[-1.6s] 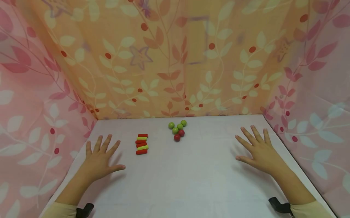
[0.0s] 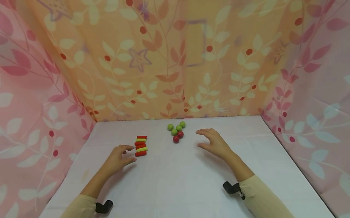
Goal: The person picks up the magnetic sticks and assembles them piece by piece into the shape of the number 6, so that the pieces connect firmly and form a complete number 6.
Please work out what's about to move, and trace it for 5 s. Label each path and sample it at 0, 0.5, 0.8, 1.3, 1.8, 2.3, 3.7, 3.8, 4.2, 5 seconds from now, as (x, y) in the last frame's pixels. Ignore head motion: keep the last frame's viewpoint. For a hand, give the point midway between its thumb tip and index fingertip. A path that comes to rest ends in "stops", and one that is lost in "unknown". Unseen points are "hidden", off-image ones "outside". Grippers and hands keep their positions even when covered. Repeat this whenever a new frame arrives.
red magnetic stick: (141, 154) (141, 154) (141, 154) (141, 154) (140, 153) (141, 154) (153, 153) (155, 153) (164, 152) (177, 149)
red magnetic ball: (176, 139) (176, 139) (176, 139) (176, 139) (175, 139) (176, 139) (182, 146) (183, 147) (187, 148) (190, 149)
left hand: (133, 154) (134, 156) (136, 155) (136, 156) (136, 156) (137, 157) (149, 156) (151, 156) (160, 154) (174, 150)
right hand: (197, 140) (186, 138) (181, 138) (176, 139) (174, 139) (175, 139) (181, 146) (182, 146) (186, 147) (189, 149)

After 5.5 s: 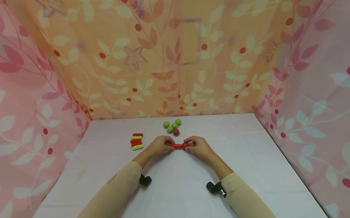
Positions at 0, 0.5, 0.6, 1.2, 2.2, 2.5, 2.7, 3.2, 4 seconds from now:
left hand: (173, 147) (173, 148) (173, 147) (174, 146) (172, 132) (173, 130) (173, 131) (175, 133) (176, 133)

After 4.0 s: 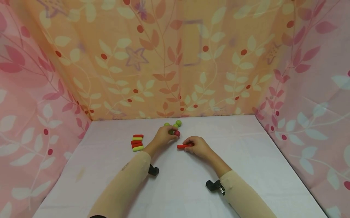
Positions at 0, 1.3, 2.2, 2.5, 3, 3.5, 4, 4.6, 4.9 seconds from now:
red magnetic ball: (177, 134) (170, 147) stops
left hand: (177, 134) (170, 148) (173, 150) (173, 150) (172, 149) (166, 147) (152, 145) (136, 148) (134, 149)

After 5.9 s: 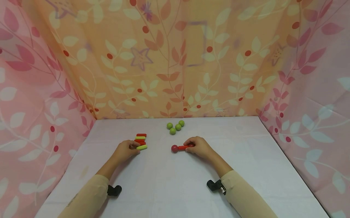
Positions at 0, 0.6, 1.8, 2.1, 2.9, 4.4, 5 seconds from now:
yellow-green magnetic stick: (142, 148) (143, 148) (155, 152) (158, 152) (165, 151) (173, 153) (172, 154)
left hand: (138, 150) (139, 150) (151, 155) (155, 155) (163, 155) (171, 155) (171, 154)

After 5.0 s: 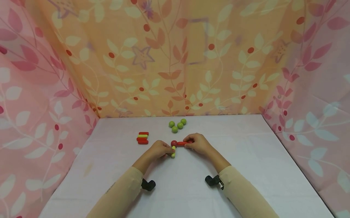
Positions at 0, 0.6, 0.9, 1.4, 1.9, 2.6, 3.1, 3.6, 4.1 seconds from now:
right hand: (184, 144) (183, 143) (182, 135) (182, 120) (183, 117) (183, 121) (183, 121) (183, 119) (182, 124)

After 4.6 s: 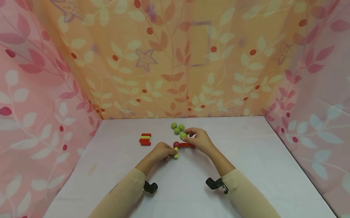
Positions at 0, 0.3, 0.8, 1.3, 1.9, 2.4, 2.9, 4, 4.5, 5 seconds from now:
green magnetic ball: (184, 136) (183, 143) (183, 150) (181, 155) (180, 159) stops
left hand: (175, 154) (175, 153) (177, 153) (177, 153) (177, 152) (177, 152) (178, 153) (167, 148) (156, 144) (145, 143)
right hand: (182, 136) (182, 143) (182, 150) (181, 156) (178, 160) stops

